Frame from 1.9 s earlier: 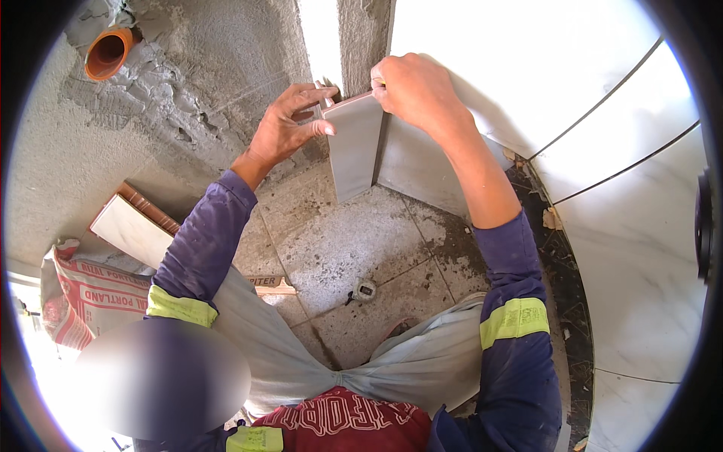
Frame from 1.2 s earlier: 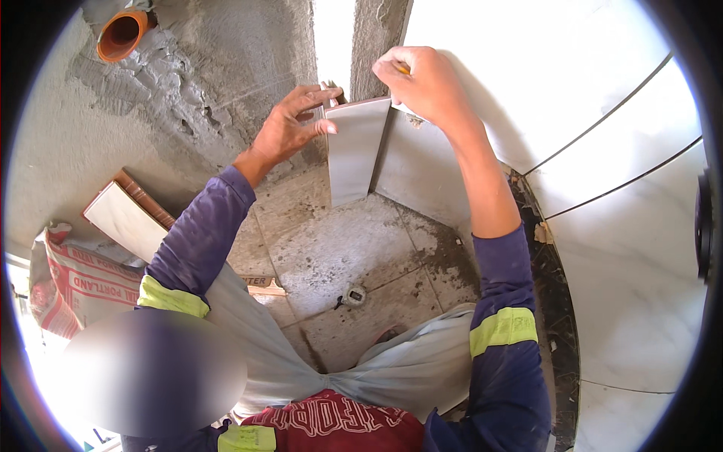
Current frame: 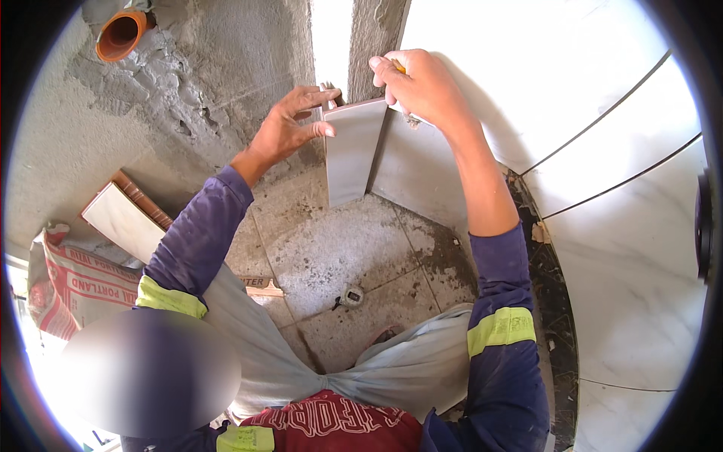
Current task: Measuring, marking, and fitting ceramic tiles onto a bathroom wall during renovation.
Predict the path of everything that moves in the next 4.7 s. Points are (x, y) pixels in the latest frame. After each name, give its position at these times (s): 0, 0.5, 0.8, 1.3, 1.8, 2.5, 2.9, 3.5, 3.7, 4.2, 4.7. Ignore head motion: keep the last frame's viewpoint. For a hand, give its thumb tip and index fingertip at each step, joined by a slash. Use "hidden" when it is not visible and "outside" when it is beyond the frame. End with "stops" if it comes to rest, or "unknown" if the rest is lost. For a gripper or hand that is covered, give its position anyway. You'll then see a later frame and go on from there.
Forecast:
wider white tile strip: (354, 150) (352, 153) (352, 152) (355, 149) (355, 151) (365, 195) (423, 254) (393, 322) (359, 321) (338, 300) (324, 318)
narrow white tile strip: (328, 99) (328, 98) (329, 98) (299, 145) (249, 208) (277, 202) (264, 200) stops
yellow pencil: (398, 67) (385, 90) (381, 95) (387, 88) (388, 97) (379, 173) (360, 295) (345, 384) (342, 399) (303, 369) (286, 375)
green tape measure: (352, 297) (352, 297) (352, 297) (352, 297) (352, 297) (352, 297) (352, 297) (280, 306) (244, 301) (258, 314) (268, 360)
left hand: (334, 132)/(338, 93) (335, 132)/(337, 92) (333, 133)/(338, 93) (271, 113)/(270, 100) (185, 220)/(188, 219) (227, 237)/(226, 228) (302, 273)/(303, 251) (284, 312)/(295, 303) (250, 303)/(257, 298) (261, 327)/(267, 316) (271, 361)/(292, 352)
right hand: (378, 65)/(383, 81) (377, 96)/(378, 93) (374, 102)/(379, 100) (379, 99)/(381, 97) (369, 103)/(378, 96) (358, 168)/(369, 163) (470, 256)/(479, 264) (417, 385)/(409, 388) (352, 381)/(346, 382) (307, 351)/(298, 348) (284, 363)/(279, 357)

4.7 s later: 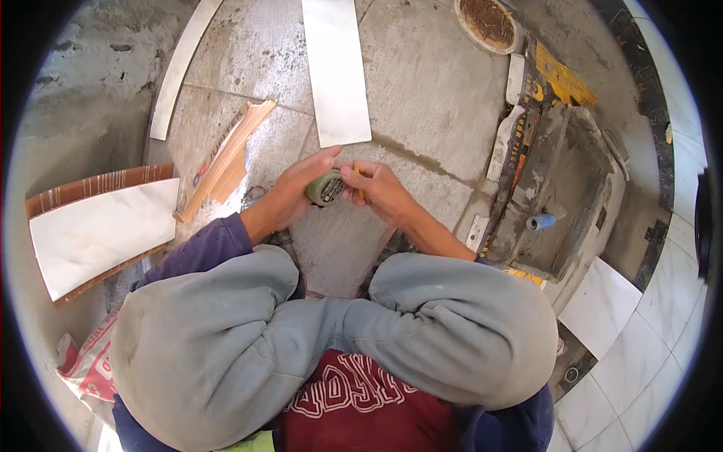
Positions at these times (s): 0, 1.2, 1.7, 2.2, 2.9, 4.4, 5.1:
yellow pencil: (359, 183) (372, 134) (386, 129) (380, 136) (374, 138) (430, 19) outside
green tape measure: (325, 188) (310, 153) (311, 151) (312, 150) (313, 149) (227, 18) outside
left hand: (327, 177)/(341, 152) (314, 145)/(314, 145) (313, 145)/(313, 146) (314, 145)/(311, 148) (314, 145)/(312, 146) (259, 0)/(257, 3) outside
right hand: (343, 168)/(332, 173) (365, 135)/(364, 135) (388, 135)/(385, 122) (375, 139)/(373, 133) (373, 141)/(369, 135) (427, 24)/(428, 23) outside

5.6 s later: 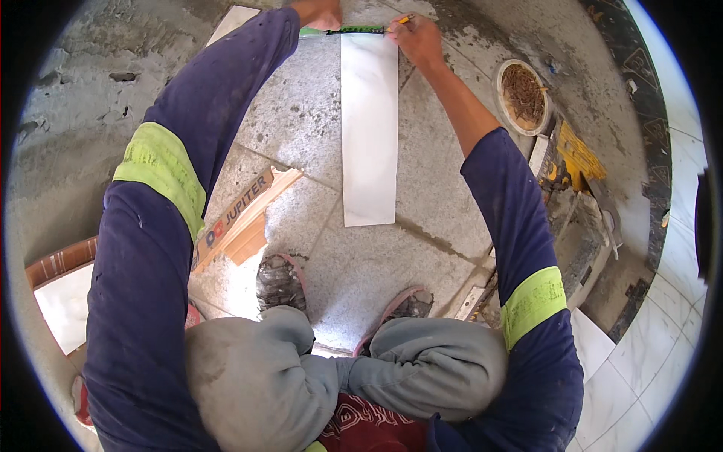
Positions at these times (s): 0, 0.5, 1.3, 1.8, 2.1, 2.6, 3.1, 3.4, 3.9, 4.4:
yellow pencil: (402, 21) (398, 21) (397, 20) (409, 20) (432, 66) hidden hidden hidden (391, 121) (435, 134)
green tape measure: (313, 29) (311, 30) (311, 31) (303, 37) (270, 90) (237, 140) (213, 188) stops
large white marble tile: (66, 307) (66, 307) (66, 307) (66, 307) (66, 307) (66, 307) (106, 292) (108, 294) (85, 327) (94, 333)
left hand: (333, 29)/(326, 25) (335, 28)/(328, 24) (331, 29)/(323, 24) (330, 27)/(321, 25) (283, 58)/(293, 65) (231, 156)/(222, 135) (66, 303)/(43, 299) (57, 303)/(40, 307) unknown
right hand: (394, 24)/(392, 23) (391, 25)/(388, 24) (396, 20)/(392, 23) (402, 21)/(397, 20) (422, 61)/(420, 60) (384, 127)/(382, 125) (361, 126)/(356, 122) (385, 131)/(381, 125) (391, 153)/(383, 140) (433, 155)/(424, 146)

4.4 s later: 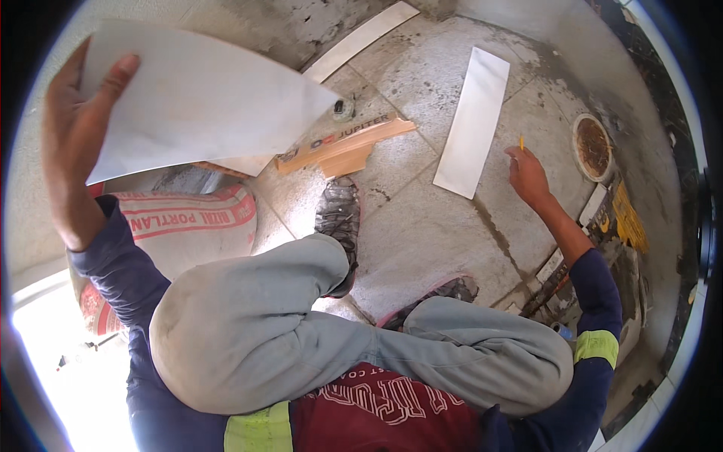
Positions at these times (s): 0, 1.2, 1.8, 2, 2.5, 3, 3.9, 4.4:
wider white tile strip: (473, 121) (473, 121) (473, 121) (473, 121) (477, 120) (475, 123) (458, 119) outside
yellow pencil: (521, 145) (497, 136) (625, 294) outside (590, 335) (497, 193) (562, 115) hidden
large white marble tile: (198, 102) (211, 134) (192, 121) stops
left hand: (130, 63)/(112, 48) (152, 82)/(143, 71) (386, 108)/(402, 96) (394, 115)/(414, 103) (435, 179)/(449, 152) (452, 180)/(445, 149) (472, 111)/(489, 80) (392, 4)/outside
right hand: (515, 161)/(510, 151) (494, 158)/(489, 151) (603, 309)/(606, 298) outside (568, 350)/(571, 340) (472, 191)/(485, 180) (548, 163)/(551, 148) (617, 39)/(611, 38)

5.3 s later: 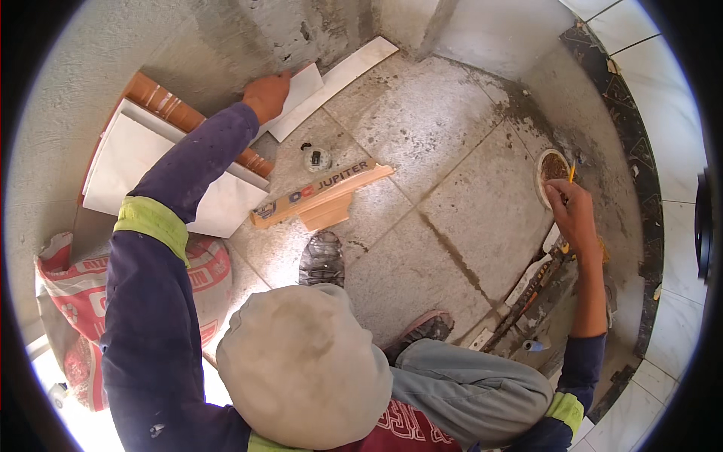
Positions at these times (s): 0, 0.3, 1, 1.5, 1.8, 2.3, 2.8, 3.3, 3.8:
wider white tile strip: (291, 95) (281, 107) (259, 135) (256, 118) stops
narrow white tile strip: (333, 82) (333, 82) (333, 82) (338, 80) (337, 83) (298, 103) (280, 129) stops
yellow pencil: (572, 174) (554, 170) (546, 192) (545, 200) (541, 192) (543, 203) (538, 197) (533, 201) hidden
torn Jupiter cardboard piece: (322, 197) (322, 197) (322, 197) (322, 197) (322, 197) (322, 197) (322, 197) (322, 197) (290, 193)
left hand: (273, 98)/(284, 79) (309, 78)/(315, 74) (275, 105)/(275, 105) (307, 111)/(309, 96) (323, 102)/(322, 78) (270, 103)/(270, 99) (320, 79)/(330, 73) (310, 137)/(316, 127) (276, 202)/(288, 170)
right hand: (551, 188)/(551, 185) (538, 190)/(539, 188) (532, 213)/(532, 211) (531, 218)/(532, 217) (527, 212)/(527, 211) (531, 224)/(532, 223) (526, 217)/(528, 217) (532, 220)/(522, 207) (531, 215)/(528, 175)

